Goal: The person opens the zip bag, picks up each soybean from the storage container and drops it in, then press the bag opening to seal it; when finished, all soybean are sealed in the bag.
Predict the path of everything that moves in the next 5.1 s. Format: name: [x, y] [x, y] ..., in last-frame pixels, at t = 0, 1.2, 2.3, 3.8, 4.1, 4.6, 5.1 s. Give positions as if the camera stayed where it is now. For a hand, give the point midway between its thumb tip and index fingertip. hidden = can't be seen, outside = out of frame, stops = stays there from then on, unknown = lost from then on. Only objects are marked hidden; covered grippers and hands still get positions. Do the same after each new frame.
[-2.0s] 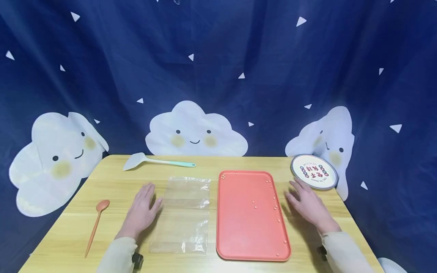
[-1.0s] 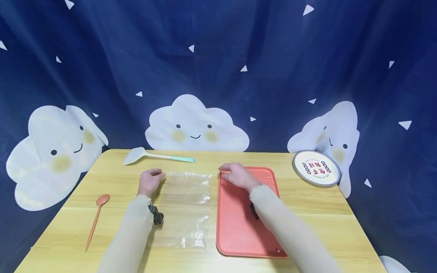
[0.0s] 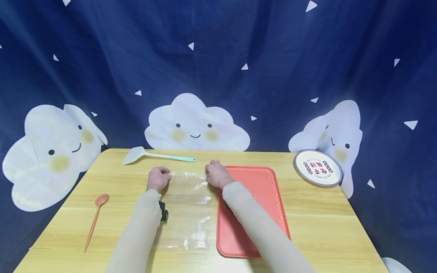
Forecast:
clear plastic zip bag: [184, 209] [192, 205] [200, 220] [205, 220] [205, 219] [207, 220] [207, 216]
left hand: [168, 175] [166, 171] [183, 184] [209, 190] stops
right hand: [206, 177] [213, 173] [220, 189] [217, 190] [214, 189] [213, 187] [215, 183]

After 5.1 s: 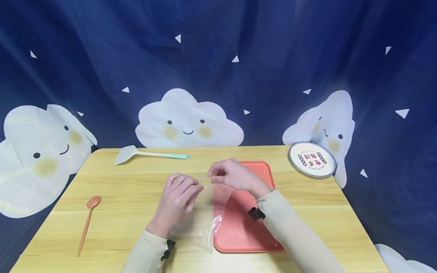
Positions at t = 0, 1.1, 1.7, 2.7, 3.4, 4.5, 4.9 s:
clear plastic zip bag: [201, 215] [204, 205] [200, 207] [191, 206] [187, 207] [181, 207] [182, 207]
left hand: [200, 189] [204, 200] [197, 190] [170, 179] [162, 181] [153, 181] [156, 181]
right hand: [209, 180] [217, 162] [212, 171] [213, 177] [222, 174] [251, 197] [252, 199]

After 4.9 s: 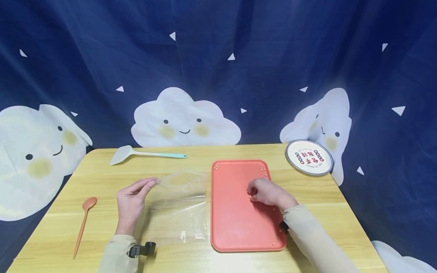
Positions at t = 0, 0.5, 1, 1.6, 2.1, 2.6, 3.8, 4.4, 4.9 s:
small yellow soybean: [250, 197] [249, 197] [247, 188] [221, 173] [197, 174] hidden hidden hidden hidden
right hand: [249, 198] [249, 198] [247, 190] [220, 175] [195, 176] [186, 181] [246, 189] [245, 193] [246, 193]

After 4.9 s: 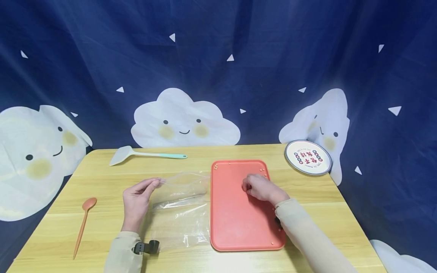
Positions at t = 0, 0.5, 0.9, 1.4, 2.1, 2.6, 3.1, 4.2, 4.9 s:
small yellow soybean: [247, 191] [247, 188] [241, 180] [217, 169] [194, 175] hidden hidden hidden hidden
right hand: [245, 192] [246, 188] [239, 180] [214, 171] [191, 175] [191, 178] [227, 171] [266, 197] [267, 197]

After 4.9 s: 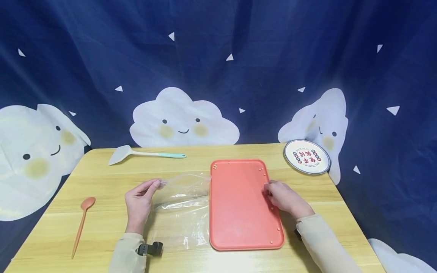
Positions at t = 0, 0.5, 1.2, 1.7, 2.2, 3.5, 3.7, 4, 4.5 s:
small yellow soybean: [268, 195] [261, 190] [221, 169] [192, 175] hidden hidden hidden hidden hidden
right hand: [266, 196] [259, 191] [219, 171] [190, 177] [187, 180] [259, 187] [266, 199] [269, 207] [270, 209]

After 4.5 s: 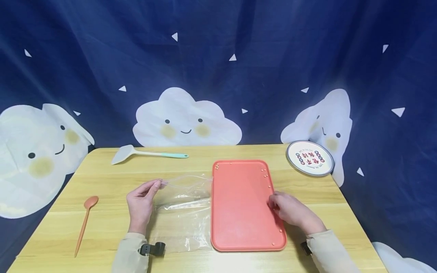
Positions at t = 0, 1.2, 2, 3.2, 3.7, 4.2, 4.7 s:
small yellow soybean: [272, 208] [237, 175] [190, 179] hidden hidden hidden hidden
right hand: [272, 210] [235, 176] [188, 180] [236, 177] [268, 211] [277, 231] [276, 228]

